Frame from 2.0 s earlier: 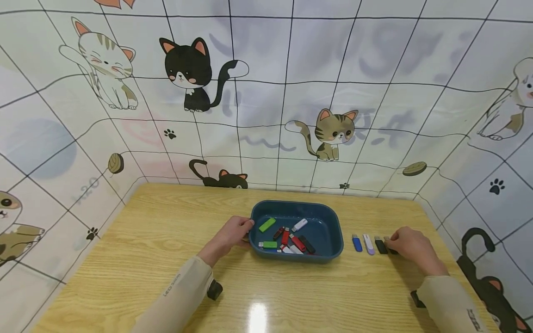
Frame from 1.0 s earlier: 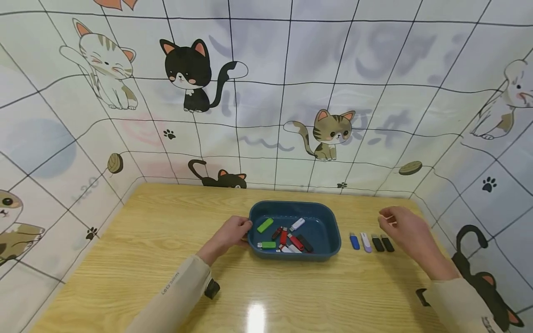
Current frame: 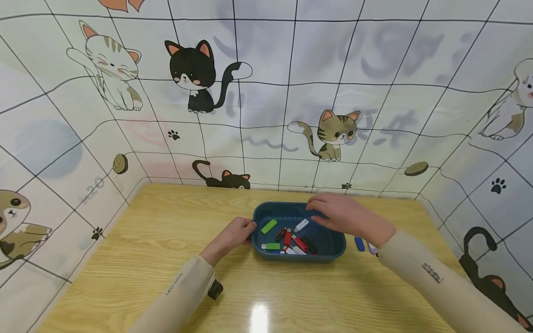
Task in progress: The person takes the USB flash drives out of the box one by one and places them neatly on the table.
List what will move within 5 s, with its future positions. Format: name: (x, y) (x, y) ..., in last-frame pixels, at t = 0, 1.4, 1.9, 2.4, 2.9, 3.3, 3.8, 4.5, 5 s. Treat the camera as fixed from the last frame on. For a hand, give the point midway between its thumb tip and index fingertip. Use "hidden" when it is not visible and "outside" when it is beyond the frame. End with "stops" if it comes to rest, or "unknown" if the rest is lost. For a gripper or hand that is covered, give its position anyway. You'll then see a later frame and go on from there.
white USB flash drive: (301, 225) hidden hidden hidden hidden hidden (303, 228) (314, 220) (334, 218)
right hand: (314, 216) (302, 232) (304, 232) (304, 231) (306, 230) (306, 231) (306, 230) (316, 223) (336, 220)

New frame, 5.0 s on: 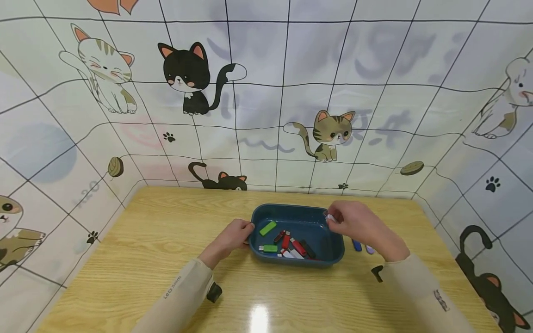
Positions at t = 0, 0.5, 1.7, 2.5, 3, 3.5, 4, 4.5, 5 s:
white USB flash drive: (331, 218) (356, 216) (401, 238) (403, 244) stops
right hand: (332, 220) (359, 220) (403, 235) (405, 243) (405, 242) (405, 243) (406, 242) (386, 218) (352, 219)

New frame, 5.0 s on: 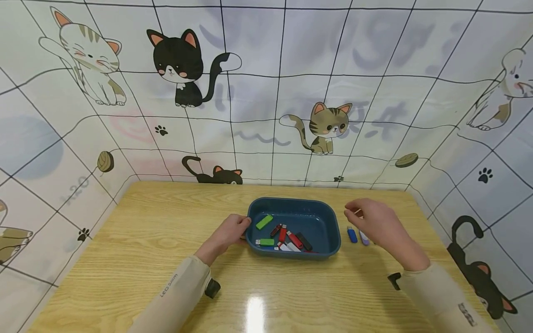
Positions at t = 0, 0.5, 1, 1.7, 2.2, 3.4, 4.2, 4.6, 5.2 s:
long black USB flash drive: (304, 241) (304, 241) (304, 241) (302, 238) (303, 236) (335, 224) (360, 242) (363, 251) (362, 258)
right hand: (349, 212) (321, 221) (304, 235) (308, 241) (310, 238) (335, 223) (362, 240) (364, 250) (365, 257)

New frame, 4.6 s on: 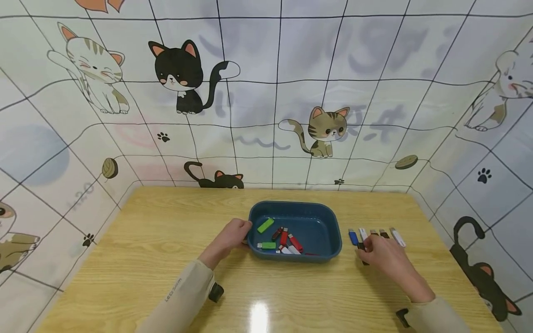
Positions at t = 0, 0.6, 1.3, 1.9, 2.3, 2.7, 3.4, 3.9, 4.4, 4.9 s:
right hand: (365, 252) (365, 259) (365, 261) (365, 260) (366, 238) (349, 226) (303, 230) (297, 240) stops

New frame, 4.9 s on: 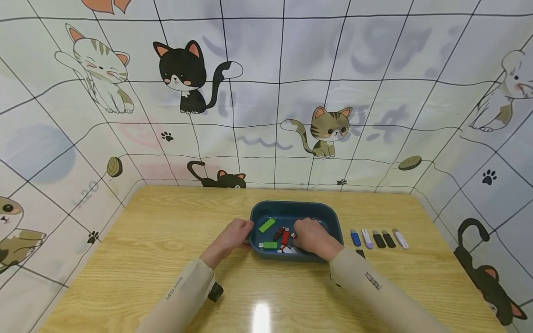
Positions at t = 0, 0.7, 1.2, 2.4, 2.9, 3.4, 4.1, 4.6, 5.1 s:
red USB flash drive: (296, 239) (298, 234) (303, 228) (333, 229) (350, 237) (369, 244) (376, 262) stops
right hand: (301, 242) (305, 238) (306, 234) (334, 234) (351, 237) (370, 244) (380, 264) (380, 266) (378, 247)

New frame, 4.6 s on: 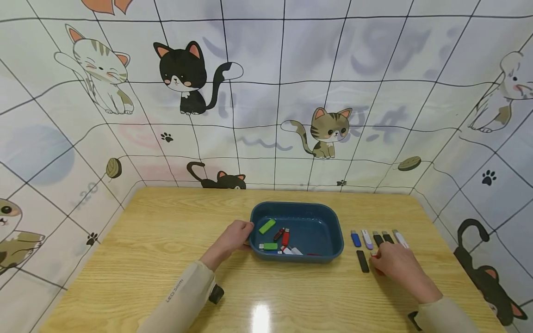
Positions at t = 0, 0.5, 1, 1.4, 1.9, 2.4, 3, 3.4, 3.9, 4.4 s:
red USB flash drive: (286, 238) (286, 238) (286, 238) (286, 238) (286, 238) (286, 238) (287, 235) (289, 234) (290, 234) (293, 227)
right hand: (381, 266) (379, 248) (351, 222) (324, 211) (298, 213) (288, 235) (290, 245) (294, 239) (296, 238) (300, 235)

